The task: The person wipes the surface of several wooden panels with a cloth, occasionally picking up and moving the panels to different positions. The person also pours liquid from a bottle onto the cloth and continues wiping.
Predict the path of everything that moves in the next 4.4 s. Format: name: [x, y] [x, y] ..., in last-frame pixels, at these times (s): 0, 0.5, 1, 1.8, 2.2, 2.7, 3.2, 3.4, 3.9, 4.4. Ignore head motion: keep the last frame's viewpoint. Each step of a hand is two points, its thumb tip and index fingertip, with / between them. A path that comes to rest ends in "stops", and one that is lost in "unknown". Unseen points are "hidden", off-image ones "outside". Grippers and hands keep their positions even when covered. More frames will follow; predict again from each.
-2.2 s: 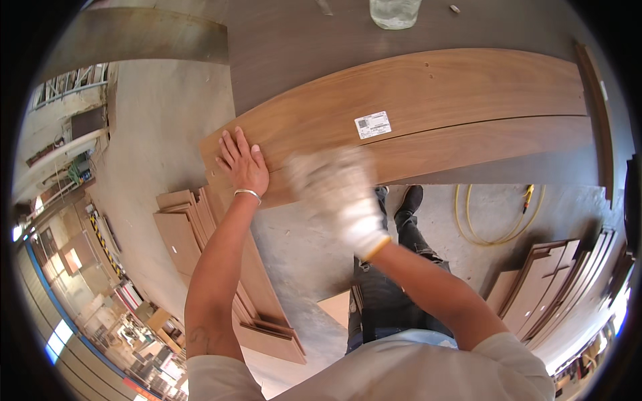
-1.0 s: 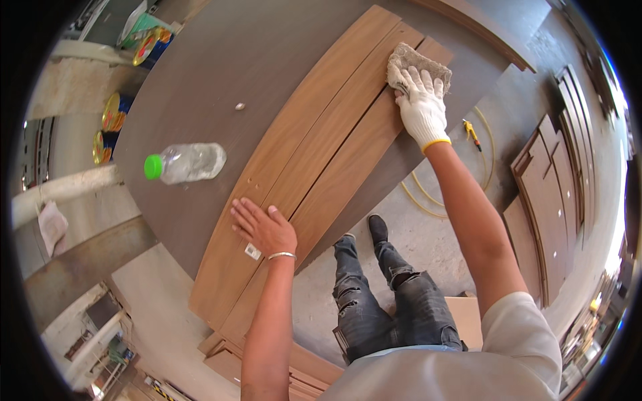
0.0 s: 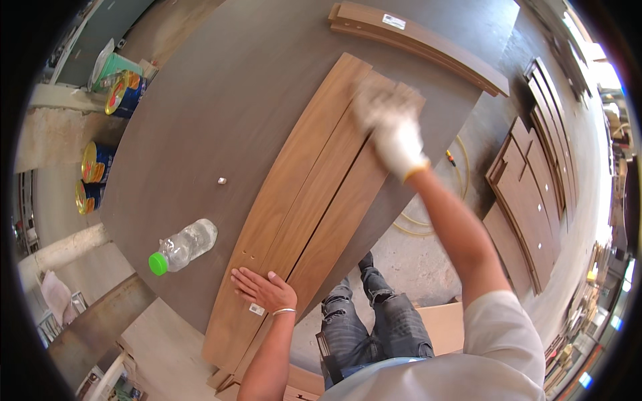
beige wiping cloth: [383, 100] [317, 298] [433, 279] [461, 281] [453, 268] [463, 259] [448, 267] [452, 267] [520, 251] [401, 210]
clear plastic bottle with green cap: [185, 247] [185, 247] [185, 247] [185, 247] [185, 247] [185, 247] [185, 247] [185, 247] [189, 242] [273, 268]
long wooden panel with label and single holes: [334, 229] [334, 229] [324, 237] [346, 237] stops
long wooden panel with label on one side: [303, 209] [303, 209] [303, 209] [289, 206] [297, 207] [317, 225] stops
long wooden panel with label and clustered holes: [276, 192] [276, 192] [276, 192] [276, 192] [276, 192] [270, 202] [280, 206] [288, 209] stops
left hand: [269, 271]/[240, 266] [271, 265]/[243, 259] [319, 282]/[309, 261] [301, 253]/[272, 226] [287, 245]/[279, 231] [265, 251]/[240, 222] [259, 243]/[255, 230] [284, 237]/[266, 215] [216, 227]/[190, 222] [279, 215]/[282, 200]
right hand: [385, 127]/[376, 117] [324, 319]/[312, 305] [435, 281]/[428, 280] [468, 277]/[461, 273] [463, 271]/[457, 263] [471, 258]/[464, 253] [458, 266]/[451, 261] [465, 263]/[457, 259] [535, 271]/[523, 234] [427, 213]/[406, 195]

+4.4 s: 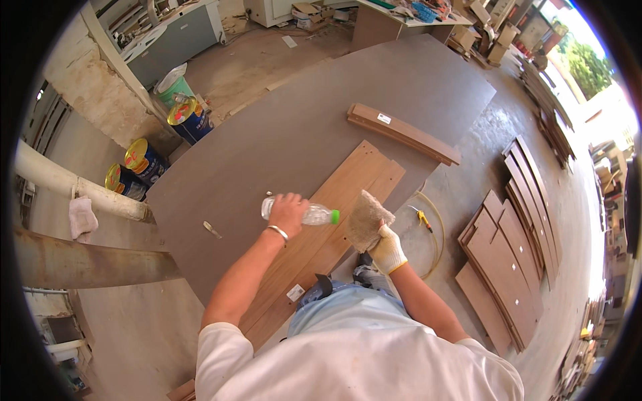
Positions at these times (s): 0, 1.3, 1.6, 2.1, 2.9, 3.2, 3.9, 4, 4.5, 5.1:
beige wiping cloth: [367, 221] [388, 232] [346, 219] [343, 152] [371, 153] [377, 158] [391, 165] [348, 204] [319, 201] [360, 217]
clear plastic bottle with green cap: [301, 213] [250, 224] stops
left hand: [297, 215]/[301, 205] [255, 235]/[238, 232] [292, 242]/[275, 232] [299, 242]/[280, 233] unknown
right hand: [382, 221]/[371, 214] [408, 226]/[393, 222] [344, 235]/[339, 220] [336, 168]/[332, 159] [364, 165]/[362, 154] [371, 168]/[371, 156] [380, 176]/[381, 164] [349, 217]/[343, 208] [323, 215]/[313, 208] [359, 234]/[350, 222]

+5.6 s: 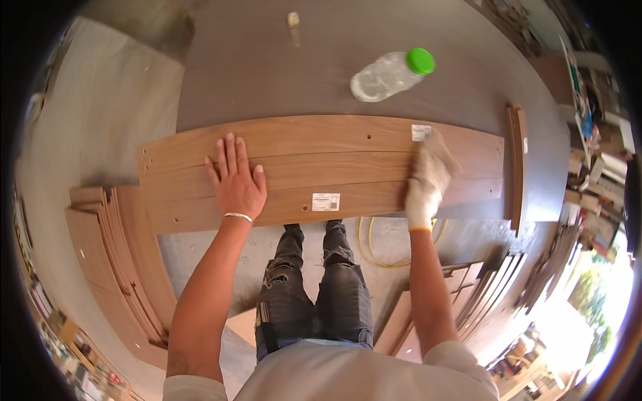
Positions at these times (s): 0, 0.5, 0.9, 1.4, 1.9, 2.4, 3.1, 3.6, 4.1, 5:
beige wiping cloth: [435, 160] [399, 159] [389, 121] [233, 109] [161, 209] [155, 193] [152, 146] [155, 210] [163, 147] [231, 137]
left hand: [255, 166]/[238, 137] [256, 166]/[239, 137] [252, 170]/[234, 141] [277, 163]/[260, 143] [286, 157]/[267, 130] [287, 159]/[264, 130] [291, 149]/[271, 119] [285, 145]/[263, 116] [297, 142]/[284, 119] [193, 135]/[181, 114]
right hand: [410, 175]/[413, 152] [387, 179]/[382, 159] [376, 148]/[377, 121] [240, 139]/[231, 112] [174, 226]/[160, 225] [168, 212]/[154, 210] [170, 165]/[153, 154] [175, 228]/[163, 225] [188, 152]/[163, 151] [245, 166]/[228, 147]

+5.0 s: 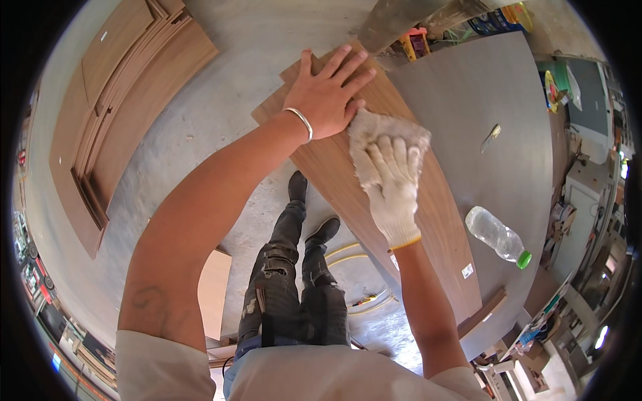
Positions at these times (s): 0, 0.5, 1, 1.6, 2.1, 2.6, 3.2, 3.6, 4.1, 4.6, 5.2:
beige wiping cloth: [388, 146] [332, 178] [308, 176] [309, 184] [305, 171] [292, 176] [336, 212] [433, 208] stops
left hand: [358, 97]/[370, 69] [357, 90]/[367, 65] [356, 91]/[366, 65] [350, 88]/[365, 63] [354, 91]/[368, 65] [349, 88]/[366, 62] [347, 88]/[365, 63] [309, 204]/[326, 191] [305, 200]/[316, 198] [303, 198]/[314, 198] [313, 201]/[317, 197]
right hand: [371, 178]/[376, 148] [324, 204]/[316, 185] [298, 212]/[292, 188] [299, 217]/[299, 195] [288, 195]/[288, 175] [277, 202]/[274, 180] [336, 239]/[328, 218] [417, 228]/[427, 206] stops

